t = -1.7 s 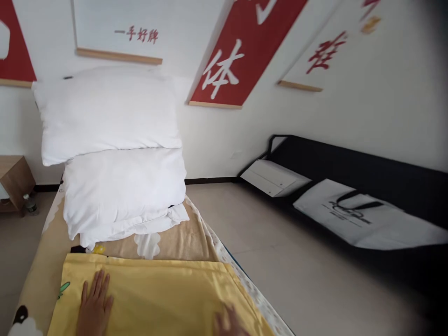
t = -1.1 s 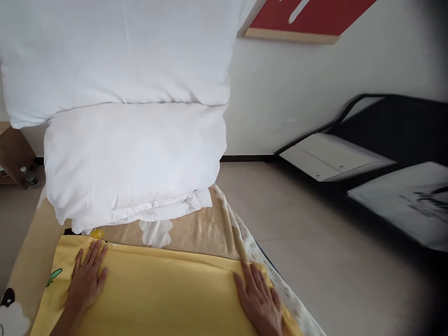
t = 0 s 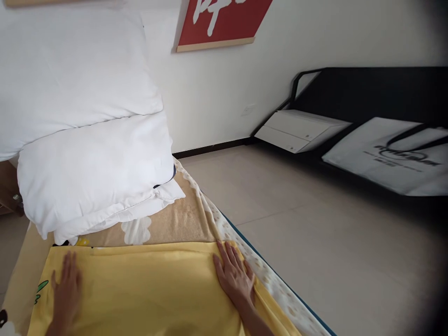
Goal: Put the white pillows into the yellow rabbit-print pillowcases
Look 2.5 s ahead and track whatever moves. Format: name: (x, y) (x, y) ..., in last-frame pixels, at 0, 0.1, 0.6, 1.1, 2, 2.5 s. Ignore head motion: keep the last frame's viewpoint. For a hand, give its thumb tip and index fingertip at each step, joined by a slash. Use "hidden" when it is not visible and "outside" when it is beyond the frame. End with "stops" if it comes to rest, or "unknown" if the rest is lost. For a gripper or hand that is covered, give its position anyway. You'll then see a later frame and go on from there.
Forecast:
left hand: (78, 273)/(76, 253) (110, 301)/(112, 279) (95, 297)/(99, 276) (94, 295)/(99, 272) (94, 294)/(98, 273) outside
right hand: (217, 256)/(220, 243) (217, 255)/(220, 242) (218, 256)/(220, 243) (167, 274)/(173, 254) unknown

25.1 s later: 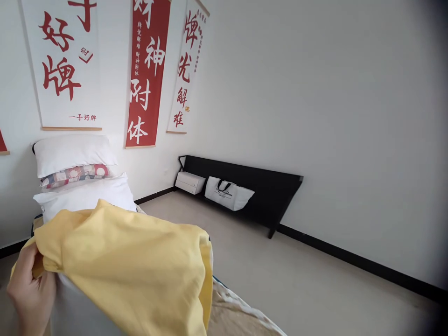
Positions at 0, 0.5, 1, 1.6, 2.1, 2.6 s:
yellow rabbit-print pillowcase: (130, 266) (125, 291) (131, 287) (114, 261) (159, 286) (169, 267)
white pillow: (81, 313) outside outside outside outside (107, 322)
left hand: (51, 251)/(46, 244) (23, 268)/(16, 299) (53, 270)/(59, 283) (24, 276)/(33, 259) (53, 270)/(67, 250) (57, 259)/(54, 241)

